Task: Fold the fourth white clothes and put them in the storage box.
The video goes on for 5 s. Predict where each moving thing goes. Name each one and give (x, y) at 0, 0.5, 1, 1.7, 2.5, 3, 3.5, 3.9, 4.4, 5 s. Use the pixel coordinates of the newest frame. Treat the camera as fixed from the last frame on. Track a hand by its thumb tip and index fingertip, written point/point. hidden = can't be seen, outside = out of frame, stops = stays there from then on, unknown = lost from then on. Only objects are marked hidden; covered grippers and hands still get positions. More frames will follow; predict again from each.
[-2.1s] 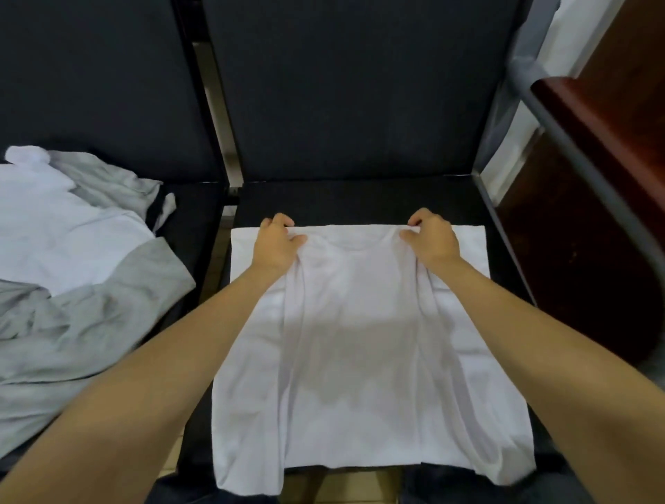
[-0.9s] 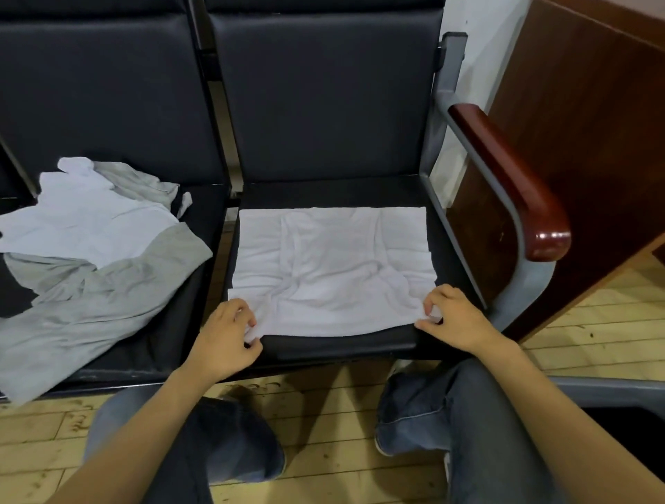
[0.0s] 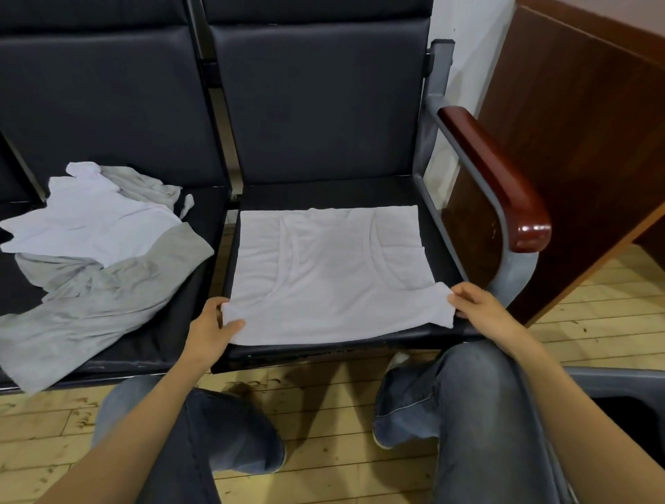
white tank top: (332, 273) (332, 274) (334, 280) (335, 260) (329, 249) (330, 253) (331, 253) (345, 254) (337, 260) (357, 262)
left hand: (244, 316)/(230, 299) (231, 319)/(224, 304) (284, 276)/(284, 270) (284, 221)/(268, 206) (370, 274)/(368, 277) (349, 281)/(345, 278) (279, 271)/(274, 255) (265, 287)/(238, 280) (256, 264)/(242, 248) (343, 296)/(336, 282)
right hand: (447, 296)/(445, 303) (445, 306)/(447, 303) (388, 264)/(387, 258) (374, 210)/(384, 195) (435, 255)/(431, 259) (426, 265)/(423, 263) (359, 257)/(360, 241) (244, 208)/(259, 202) (267, 190)/(267, 193) (325, 205)/(320, 196)

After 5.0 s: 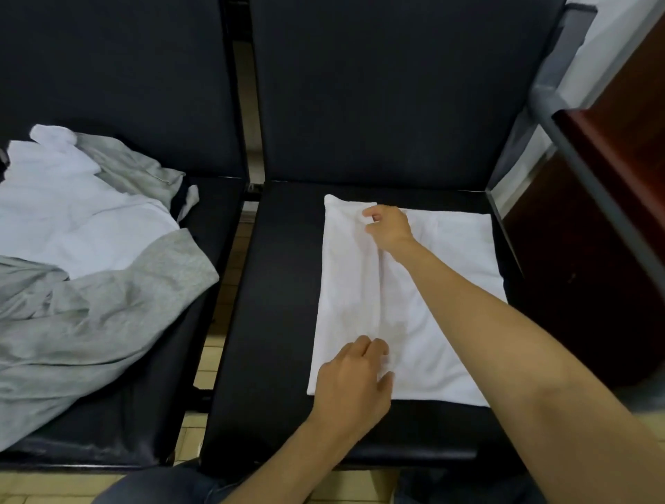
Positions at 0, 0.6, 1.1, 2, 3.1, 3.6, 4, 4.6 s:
white tank top: (403, 303) (403, 300) (405, 301) (375, 296) (377, 296) (393, 374) (406, 402) (392, 361)
left hand: (398, 382)/(390, 359) (501, 437)/(506, 414) (534, 413)/(534, 390) (380, 355)/(382, 344) (322, 403)/(331, 390) (337, 474)/(355, 459) (346, 340)/(357, 348) (352, 329)/(344, 317)
right hand: (372, 226)/(366, 211) (475, 246)/(476, 238) (474, 236)/(477, 233) (391, 221)/(384, 214) (424, 417)/(413, 387) (470, 467)/(421, 430) (479, 362)/(452, 353) (430, 328)/(444, 291)

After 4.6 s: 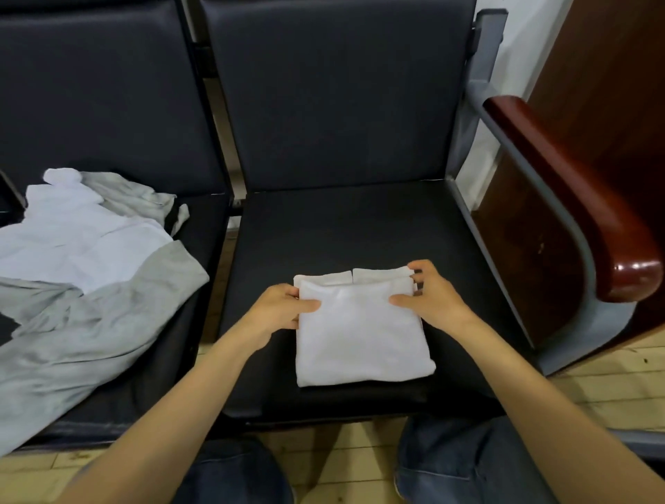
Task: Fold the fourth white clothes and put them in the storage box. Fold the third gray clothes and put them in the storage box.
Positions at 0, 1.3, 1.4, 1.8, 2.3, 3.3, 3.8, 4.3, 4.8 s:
white tank top: (361, 329) (352, 313) (354, 313) (404, 321) outside outside outside hidden hidden
gray tank top: (88, 333) (88, 333) (88, 333) (88, 333) (88, 333) (88, 333) (88, 333) (88, 333) (119, 328)
left hand: (320, 303)/(313, 294) (328, 300)/(300, 274) (315, 307)/(282, 299) (366, 298)/(348, 277) outside (560, 487)/(561, 470) (556, 388)/(558, 363) (106, 329)/(110, 312) (85, 369)/(71, 354)
right hand: (389, 296)/(402, 265) (372, 291)/(390, 258) (391, 289)/(421, 265) (447, 294)/(456, 283) outside outside outside (233, 299)/(218, 247) (161, 302)/(172, 269)

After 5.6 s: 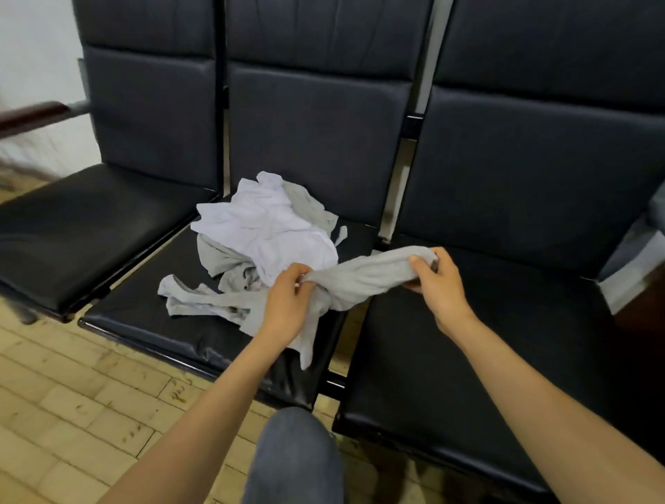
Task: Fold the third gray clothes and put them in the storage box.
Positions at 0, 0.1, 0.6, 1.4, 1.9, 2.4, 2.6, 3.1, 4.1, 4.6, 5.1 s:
gray tank top: (322, 291) (361, 292) (583, 381) (530, 413) (536, 403) (530, 403) (527, 399) (516, 395) (525, 397) (513, 385) (545, 410)
left hand: (308, 280)/(315, 281) (346, 270)/(354, 268) (561, 290)/(570, 294) (418, 352)/(413, 349) (439, 348)/(431, 347) (469, 390)/(460, 382) (427, 371)/(417, 332) (387, 323)/(382, 317) (492, 385)/(488, 359) (485, 347)/(487, 321) (510, 383)/(477, 362)
right hand: (414, 256)/(412, 256) (462, 254)/(460, 251) outside (512, 421)/(527, 371) (561, 421)/(558, 395) (606, 420)/(625, 397) (557, 405)/(560, 373) (522, 428)/(506, 401) (531, 410)/(539, 381) (536, 407)/(543, 374) (594, 362)/(585, 359)

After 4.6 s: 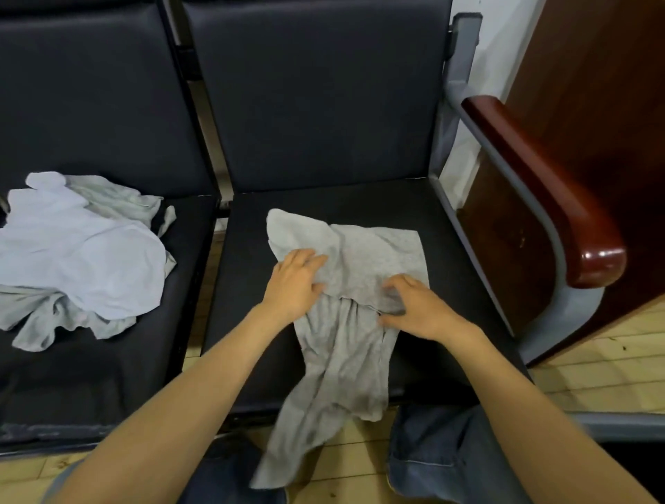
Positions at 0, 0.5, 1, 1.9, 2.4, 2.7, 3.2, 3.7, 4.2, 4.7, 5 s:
gray tank top: (346, 312) (362, 327) (349, 332) (347, 313) (348, 298) (348, 303) (351, 307) (352, 308) (355, 306) (346, 307) (349, 302)
left hand: (324, 284)/(324, 257) (346, 310)/(322, 301) (230, 243)/(236, 241) (290, 252)/(276, 235) (249, 209)/(237, 201) (255, 237)/(243, 229) (267, 252)/(254, 255) (265, 250)/(251, 257) (252, 255)/(252, 257) (214, 258)/(207, 253) (308, 272)/(301, 255)
right hand: (376, 321)/(381, 286) (397, 263)/(389, 264) (438, 190)/(429, 190) (379, 247)/(387, 227) (382, 246)/(391, 224) (382, 247)/(392, 225) (384, 247)/(392, 225) (384, 247)/(392, 225) (384, 247)/(392, 226) (384, 245)/(391, 224) (379, 235)/(387, 215)

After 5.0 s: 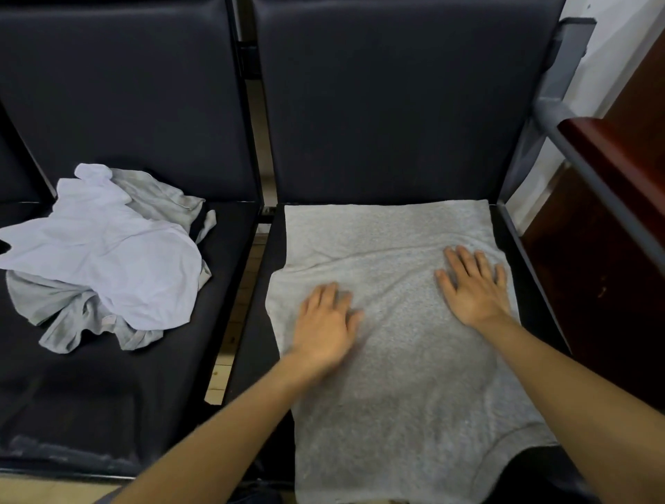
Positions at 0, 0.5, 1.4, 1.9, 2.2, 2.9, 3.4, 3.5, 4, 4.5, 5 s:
gray tank top: (400, 348) (385, 343) (391, 320) (390, 319) (381, 321) (385, 300) (389, 295) (389, 300) (403, 341) outside (399, 353)
left hand: (357, 307)/(348, 284) (364, 276)/(358, 257) (332, 305)/(322, 301) (309, 305)/(288, 302) (273, 318)/(241, 303) (353, 307)/(345, 276) (353, 386)/(342, 364) (347, 434)/(336, 381) (297, 408)/(297, 415) outside (316, 192)/(314, 190)
right hand: (440, 271)/(450, 246) (400, 337)/(412, 302) (379, 352)/(381, 307) (374, 344)/(380, 307) (374, 346)/(377, 310) (414, 294)/(426, 266) (429, 371)/(431, 367) (435, 426)/(435, 396) (523, 418)/(520, 411) unknown

